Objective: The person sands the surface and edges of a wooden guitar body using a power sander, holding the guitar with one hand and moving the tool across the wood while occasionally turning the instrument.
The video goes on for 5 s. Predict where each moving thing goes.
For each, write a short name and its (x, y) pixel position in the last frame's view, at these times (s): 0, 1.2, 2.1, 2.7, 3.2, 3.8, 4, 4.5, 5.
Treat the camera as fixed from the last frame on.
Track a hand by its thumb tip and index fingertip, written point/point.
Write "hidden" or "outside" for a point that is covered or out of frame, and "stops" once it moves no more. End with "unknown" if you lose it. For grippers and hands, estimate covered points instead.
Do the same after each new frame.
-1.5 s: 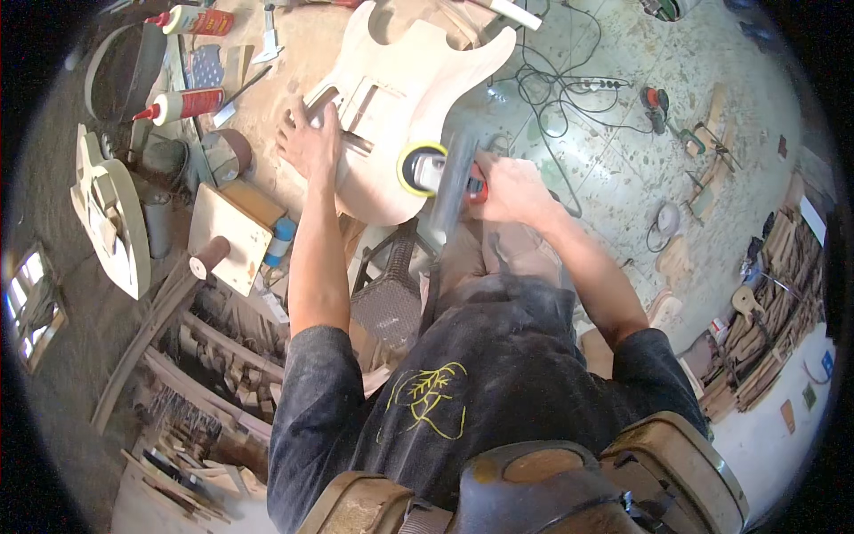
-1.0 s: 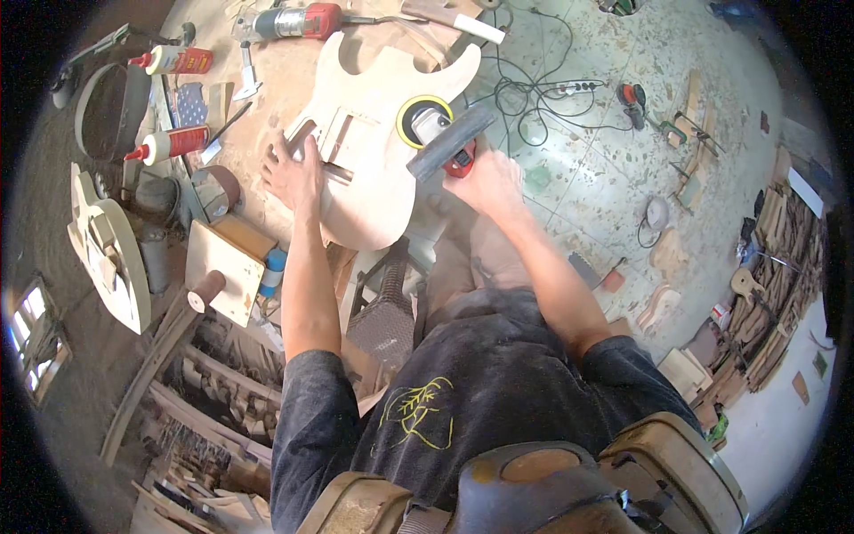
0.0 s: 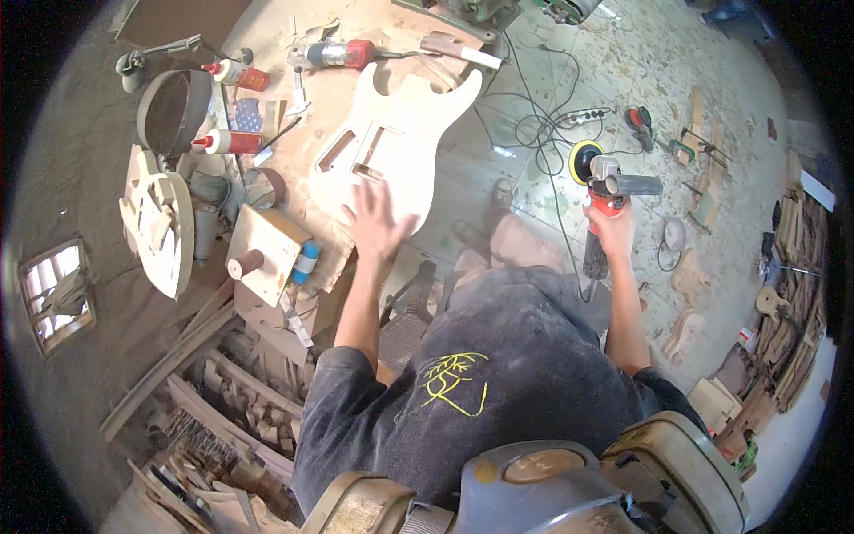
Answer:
unfinished wooden guitar body: (390, 144) (337, 108) (320, 113) (311, 114) (360, 124) (358, 125) (356, 122) (340, 127) (355, 120)
red and black power sander with yellow pad: (604, 195) (614, 188) (610, 193) (615, 204) (608, 197) (604, 179) (609, 177) (621, 190) (613, 190)
left hand: (408, 214)/(382, 182) (301, 187)/(285, 156) (288, 156)/(260, 140) (268, 167)/(246, 165) (314, 212)/(301, 188) (316, 214)/(300, 188) (315, 209)/(295, 186) (336, 178)/(310, 180) (378, 177)/(358, 175)
right hand: (587, 209)/(608, 193) (597, 204)/(606, 189) (593, 207)/(601, 192) (601, 216)/(609, 203) (595, 211)/(601, 197) (590, 196)/(595, 180) (596, 196)/(599, 180) (611, 203)/(616, 189) (600, 207)/(604, 191)

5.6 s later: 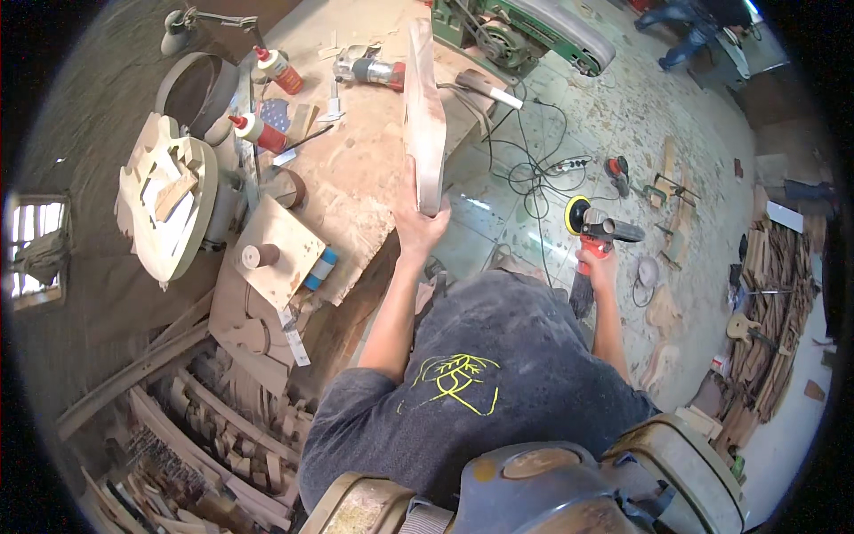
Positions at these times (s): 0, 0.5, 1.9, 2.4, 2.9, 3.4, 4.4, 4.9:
unfinished wooden guitar body: (424, 120) (425, 118) (415, 171) (418, 178) stops
red and black power sander with yellow pad: (595, 238) (590, 244) (505, 193) (490, 178) (476, 196) (470, 215) (478, 187) (490, 172)
left hand: (443, 200)/(409, 158) (444, 203)/(412, 161) (389, 197)/(355, 170) (393, 193)/(355, 167) (396, 193)/(352, 172) unknown
right hand: (579, 252)/(589, 240) (574, 258)/(585, 246) (504, 216)/(518, 194) (495, 198)/(504, 175) (487, 209)/(487, 190) (491, 215)/(490, 197) (496, 202)/(493, 182) (503, 191)/(507, 171)

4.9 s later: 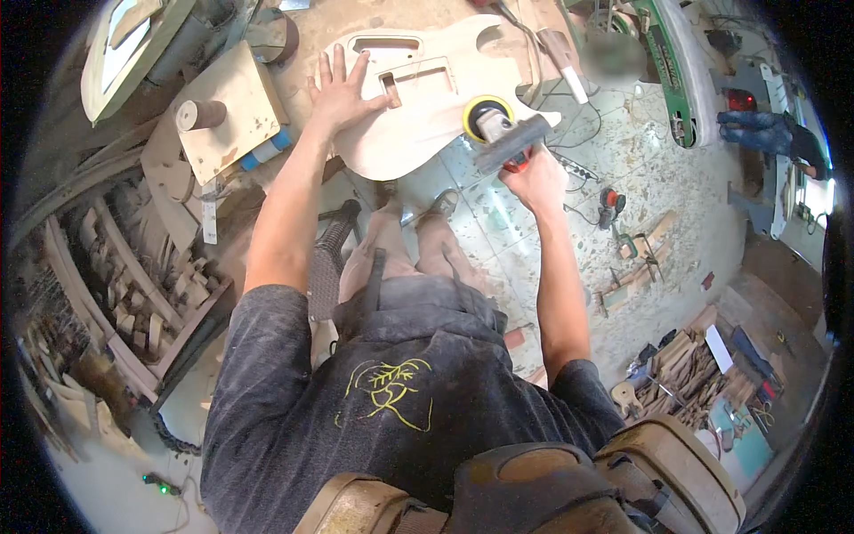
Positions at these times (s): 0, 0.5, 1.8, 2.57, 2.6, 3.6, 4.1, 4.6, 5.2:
red and black power sander with yellow pad: (507, 140) (458, 163) (454, 163) (465, 159) (458, 167) (432, 188) (448, 168) (460, 154) (475, 149)
right hand: (508, 167)/(525, 152) (476, 184)/(483, 164) (471, 182)/(480, 156) (478, 180)/(489, 160) (473, 188)/(484, 168) (425, 222)/(447, 204) (434, 196)/(456, 184) (440, 182)/(464, 174) (453, 170)/(481, 168)

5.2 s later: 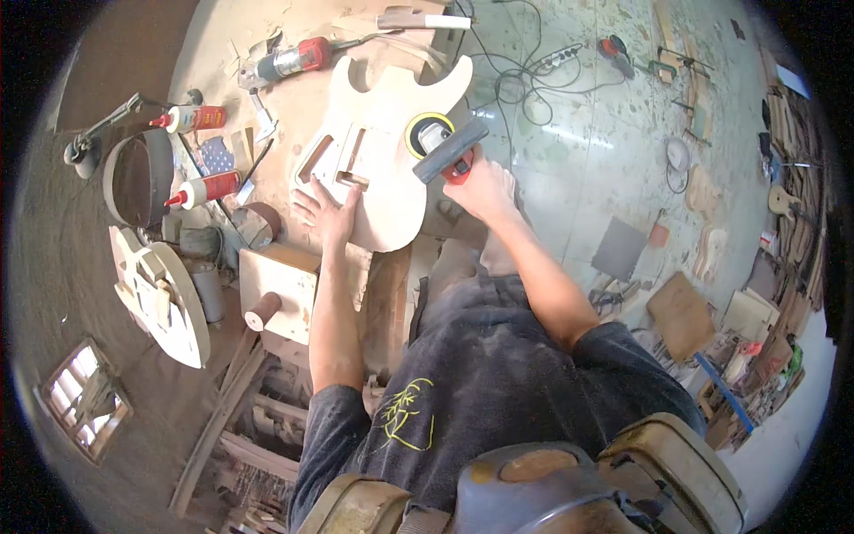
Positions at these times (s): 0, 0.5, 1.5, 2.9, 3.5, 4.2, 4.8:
red and black power sander with yellow pad: (447, 150) (491, 121) (482, 124) (447, 153) (491, 109) (486, 122) (459, 135)
right hand: (449, 181)/(468, 156) (494, 149)/(511, 122) (497, 148)/(505, 120) (474, 161)/(473, 137) (510, 133)/(515, 107) (509, 135)/(507, 105) (487, 151)/(481, 122)

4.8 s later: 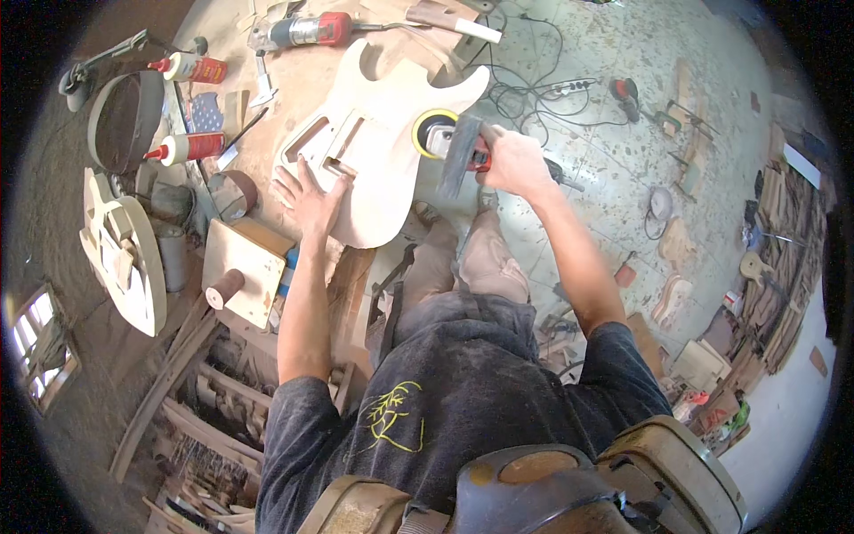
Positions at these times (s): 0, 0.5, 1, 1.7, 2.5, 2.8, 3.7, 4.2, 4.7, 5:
red and black power sander with yellow pad: (462, 147) (454, 156) (453, 173) (443, 181) (434, 202) (436, 202) (494, 127) (432, 194) (438, 236) (442, 221)
right hand: (486, 169)/(487, 139) (481, 176)/(477, 146) (479, 181)/(478, 156) (471, 183)/(463, 162) (467, 196)/(453, 174) (466, 204)/(455, 182) (510, 151)/(520, 126) (463, 195)/(451, 171) (464, 248)/(460, 221) (461, 240)/(465, 214)

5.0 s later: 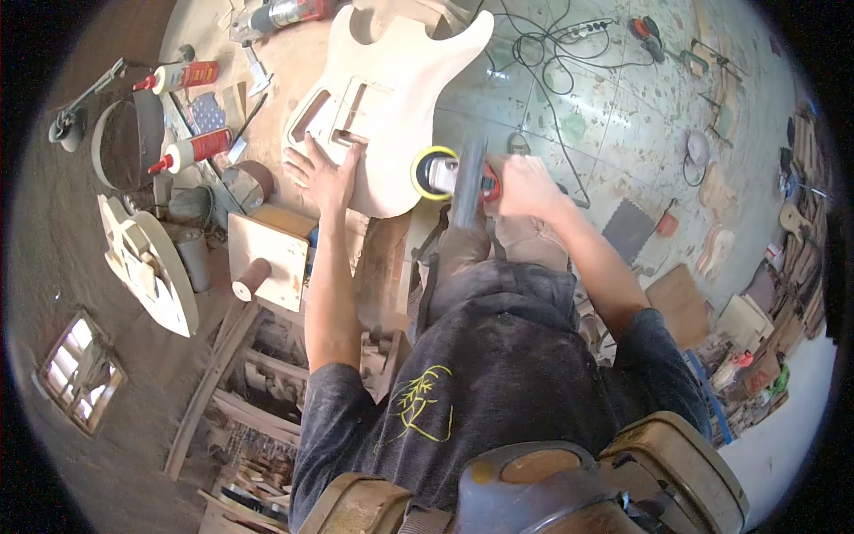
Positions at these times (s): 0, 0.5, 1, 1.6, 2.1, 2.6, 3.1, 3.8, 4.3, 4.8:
unfinished wooden guitar body: (378, 109) (376, 111) (377, 110) (377, 108) (375, 107) (364, 96) (316, 73) (275, 86) (274, 98) (306, 72)
red and black power sander with yellow pad: (466, 180) (468, 106) (475, 105) (450, 160) (614, 102) (666, 151) (663, 124) (662, 129) (653, 143) (649, 142)
left hand: (359, 150)/(305, 135) (357, 150)/(303, 137) (359, 150)/(304, 137) (358, 149)/(305, 136) (378, 166)/(327, 142) (383, 197)/(362, 160) (307, 187)/(273, 162) (252, 159)/(230, 156) (262, 154)/(249, 153) (338, 139)/(303, 128)
right hand: (489, 199)/(489, 170) (473, 146)/(489, 113) (482, 136)/(500, 106) (472, 187)/(478, 152) (591, 119)/(605, 102) (652, 147)/(653, 137) (657, 117)/(656, 112) (671, 121)/(665, 115) (652, 132)/(651, 126) (644, 131)/(643, 126)

